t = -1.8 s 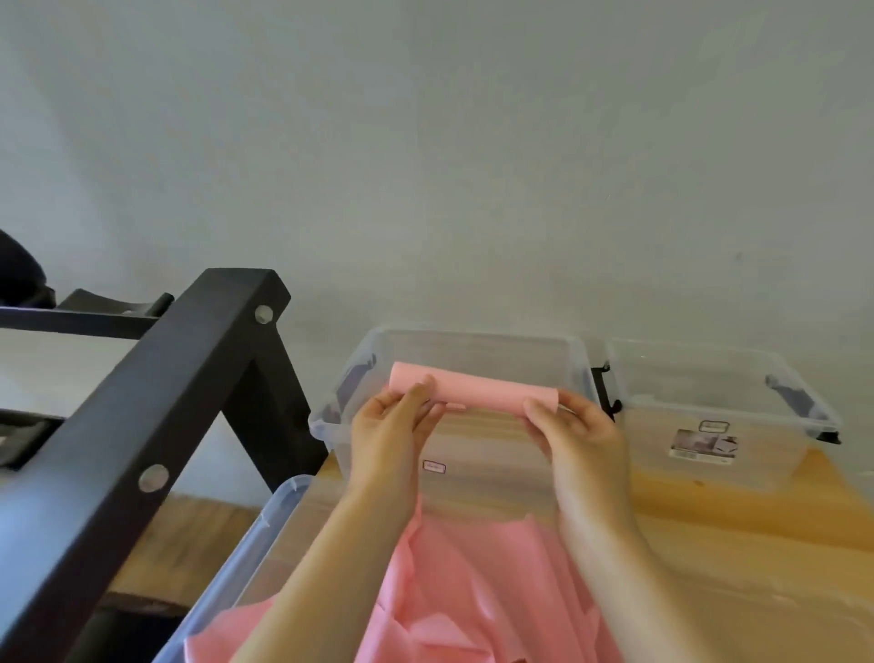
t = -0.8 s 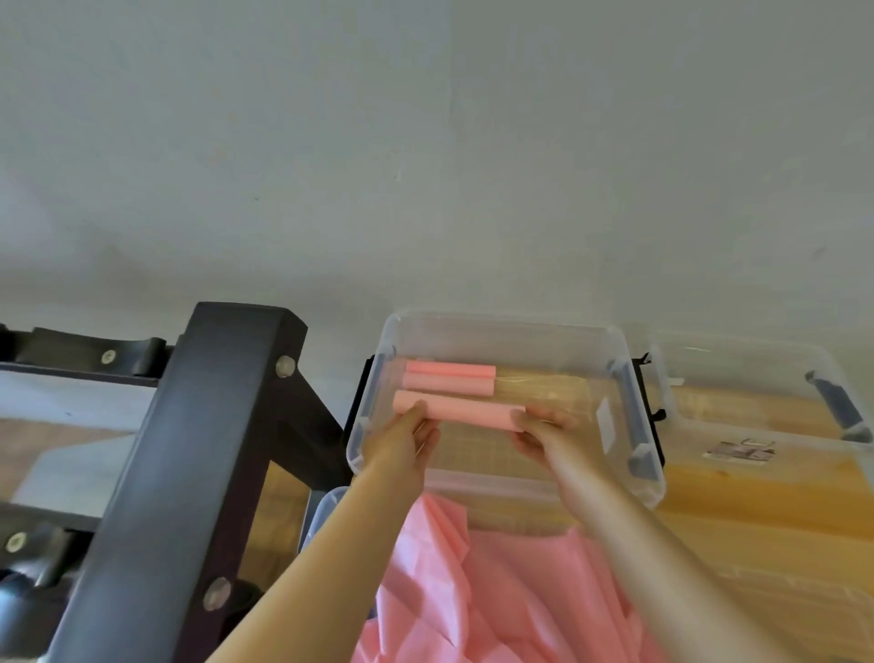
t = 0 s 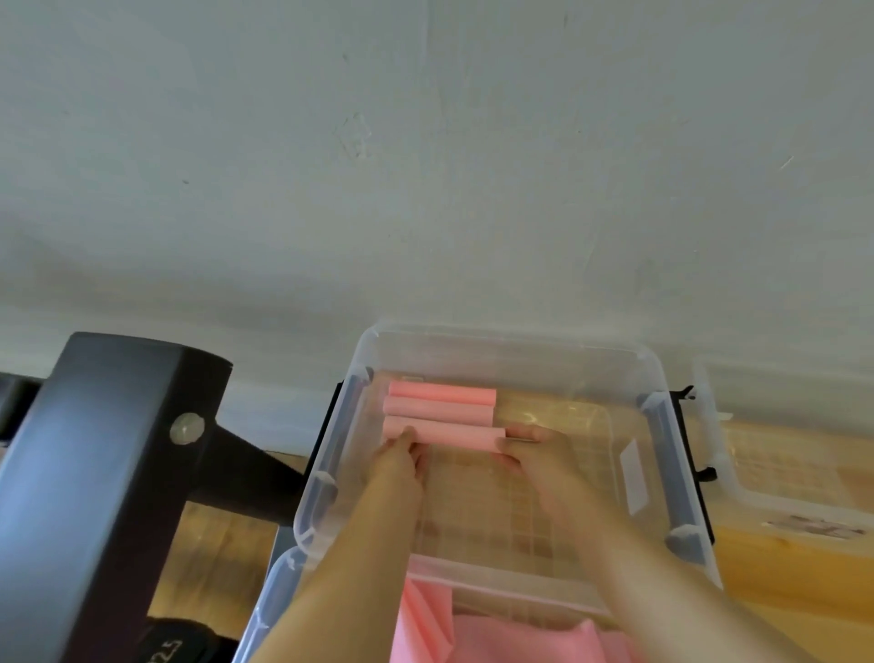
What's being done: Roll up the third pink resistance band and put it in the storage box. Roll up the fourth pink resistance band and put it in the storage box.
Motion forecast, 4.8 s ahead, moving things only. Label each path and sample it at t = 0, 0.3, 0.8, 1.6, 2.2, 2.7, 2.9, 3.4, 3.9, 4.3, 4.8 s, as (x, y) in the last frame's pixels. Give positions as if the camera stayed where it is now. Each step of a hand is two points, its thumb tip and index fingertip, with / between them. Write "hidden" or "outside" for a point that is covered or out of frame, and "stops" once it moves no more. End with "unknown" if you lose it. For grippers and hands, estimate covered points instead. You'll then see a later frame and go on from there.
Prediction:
loose pink resistance band: (498, 643) (498, 643) (498, 643) (498, 643) (498, 643) (498, 643) (498, 643) (498, 643) outside outside outside
left hand: (417, 430)/(413, 430) (410, 434)/(404, 424) (413, 433)/(417, 440) (452, 429)/(459, 418) (481, 499)/(470, 448) (512, 610)/(494, 523) outside/(513, 619) outside outside outside outside
right hand: (495, 450)/(498, 433) (483, 440)/(488, 429) (479, 434)/(486, 424) (482, 433)/(482, 408) (498, 495)/(499, 451) (526, 621)/(525, 548) outside/(561, 652) outside outside outside unknown

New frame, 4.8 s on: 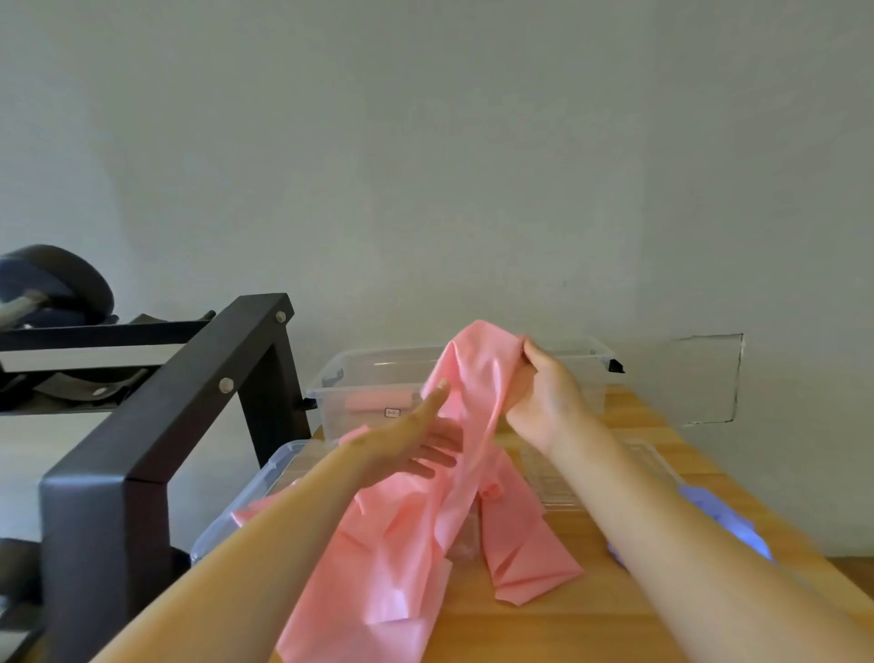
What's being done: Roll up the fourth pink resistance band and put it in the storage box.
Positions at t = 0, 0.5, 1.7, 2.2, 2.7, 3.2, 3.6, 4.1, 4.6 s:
loose pink resistance band: (464, 431) (471, 438) (484, 437) (468, 434) (480, 438) (486, 440) (495, 462) (496, 471) (504, 489)
left hand: (448, 382)/(472, 441) (473, 357)/(479, 361) (455, 335)/(460, 354) (440, 300)/(448, 300) (426, 353)/(473, 395) (464, 355)/(480, 358) (437, 376)/(470, 399) (455, 448)/(433, 414) (459, 496)/(461, 464)
right hand: (520, 335)/(485, 339) (496, 346)/(479, 337) (510, 315)/(513, 323) (500, 347)/(472, 355) (500, 267)/(486, 279) (537, 348)/(491, 375) (511, 406)/(509, 401) (514, 442)/(535, 418) (530, 496)/(535, 429)

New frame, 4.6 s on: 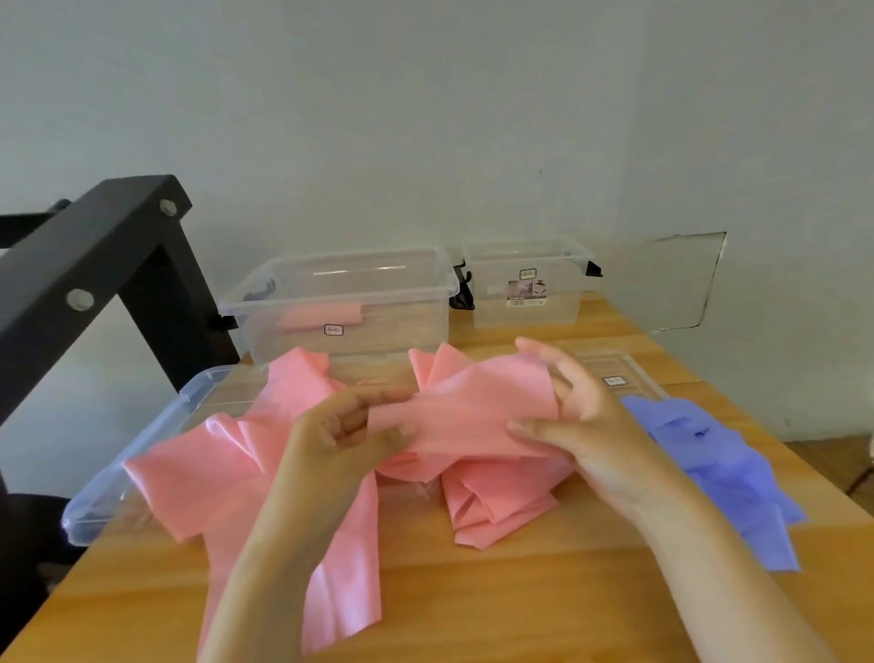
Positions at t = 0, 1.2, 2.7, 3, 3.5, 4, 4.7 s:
loose pink resistance band: (467, 414) (482, 466) (485, 474) (483, 481) (486, 473) stops
left hand: (409, 436)/(411, 397) (405, 450)/(408, 459) (401, 475)/(393, 461) (420, 467)/(395, 469) (407, 448)/(399, 450) (412, 474)/(406, 429) (408, 467)/(404, 448)
right hand: (500, 431)/(508, 346) (534, 424)/(535, 438) (573, 430)/(574, 432) (552, 442)/(551, 434) (561, 426)/(559, 426) (558, 449)/(548, 427) (554, 447)/(554, 431)

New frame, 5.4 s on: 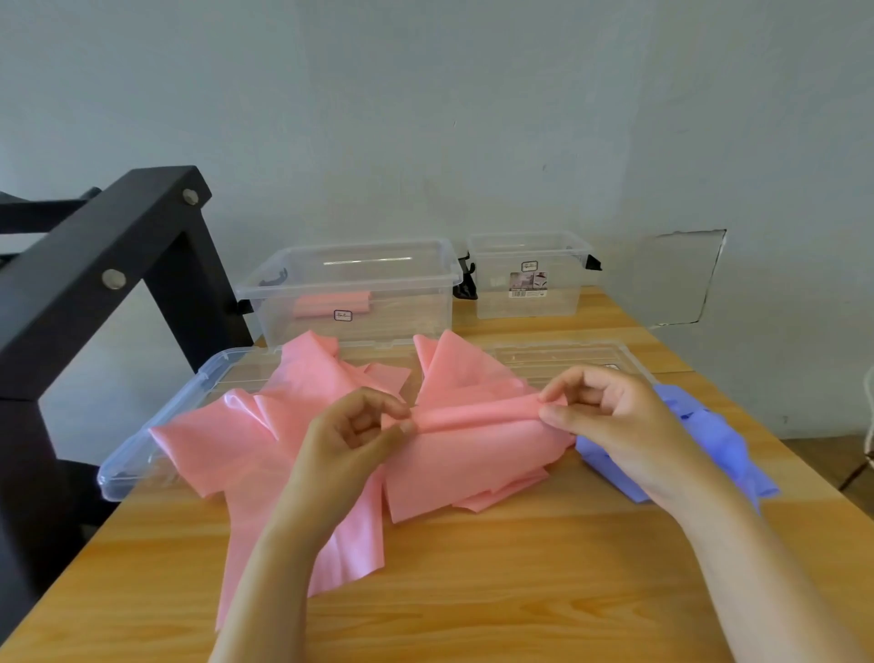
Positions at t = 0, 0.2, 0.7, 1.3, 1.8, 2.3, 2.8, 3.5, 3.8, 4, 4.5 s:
left hand: (416, 424)/(408, 416) (411, 431)/(410, 410) (414, 432)/(413, 411) (414, 429)/(411, 415) (417, 421)/(416, 415) (416, 415)/(411, 414) (414, 431)/(416, 421) (415, 425)/(422, 419) (434, 423)/(429, 424) (424, 418)/(421, 429) (407, 406)/(409, 411)
right hand: (537, 412)/(538, 403) (542, 404)/(532, 395) (536, 414)/(534, 399) (535, 418)/(532, 406) (536, 418)/(533, 403) (541, 406)/(528, 398) (534, 416)/(529, 400) (528, 416)/(523, 404) (523, 408)/(519, 405) (521, 397)/(519, 379) (512, 383)/(533, 382)

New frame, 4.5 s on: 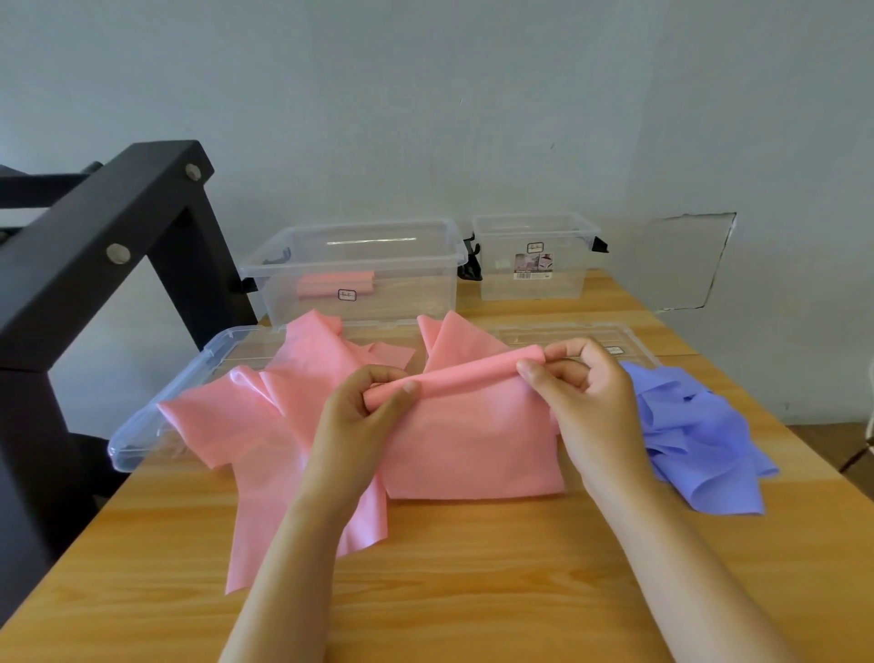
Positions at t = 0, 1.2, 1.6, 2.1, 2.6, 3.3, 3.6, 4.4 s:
loose pink resistance band: (464, 409) (471, 428) (472, 433) (478, 430) (480, 421) (471, 425) (473, 419) (473, 412)
left hand: (411, 383)/(414, 388) (427, 398)/(419, 398) (439, 404)/(422, 398) (435, 401)/(435, 400) (433, 402)/(437, 396) (438, 410)/(423, 393) (436, 414)/(428, 398) (433, 404)/(427, 385)
right hand: (517, 361)/(538, 359) (507, 388)/(509, 387) (511, 386)/(513, 388) (517, 404)/(518, 384) (524, 400)/(527, 385) (507, 405)/(510, 392) (506, 405)/(511, 386) (504, 398)/(508, 382)

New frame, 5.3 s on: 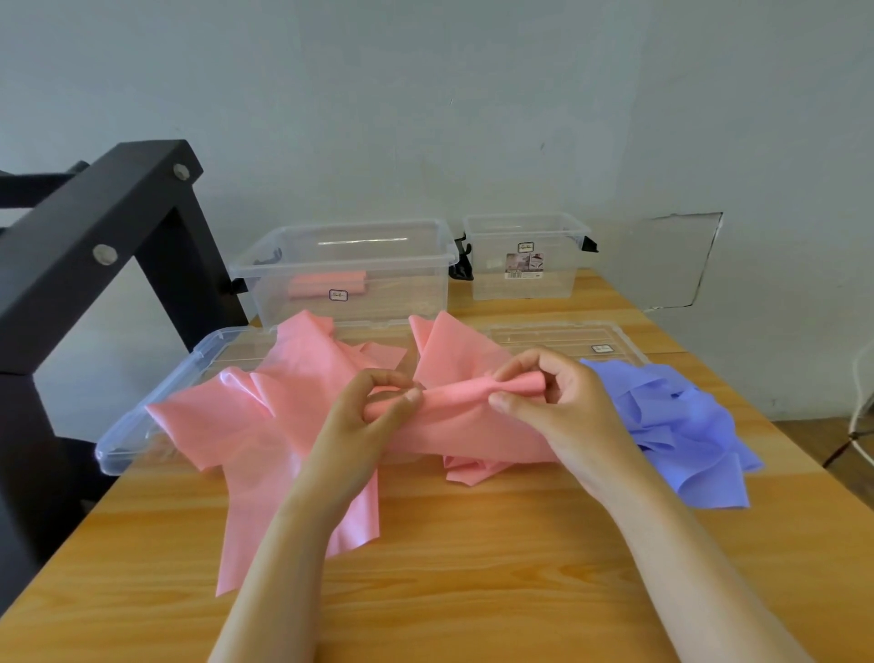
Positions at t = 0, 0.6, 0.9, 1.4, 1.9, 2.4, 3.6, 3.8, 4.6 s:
left hand: (420, 392)/(417, 385) (427, 409)/(414, 388) (409, 389)/(411, 383) (420, 408)/(406, 382) (418, 399)/(407, 376) (424, 408)/(410, 375) (417, 390)/(416, 381) (423, 405)/(416, 377) (425, 387)/(427, 388)
right hand: (487, 397)/(496, 383) (489, 397)/(496, 379) (488, 392)/(499, 382) (493, 386)/(498, 377) (498, 381)/(495, 380) (497, 405)/(498, 382) (507, 397)/(512, 376) (512, 388)/(515, 373) (507, 389)/(514, 374)

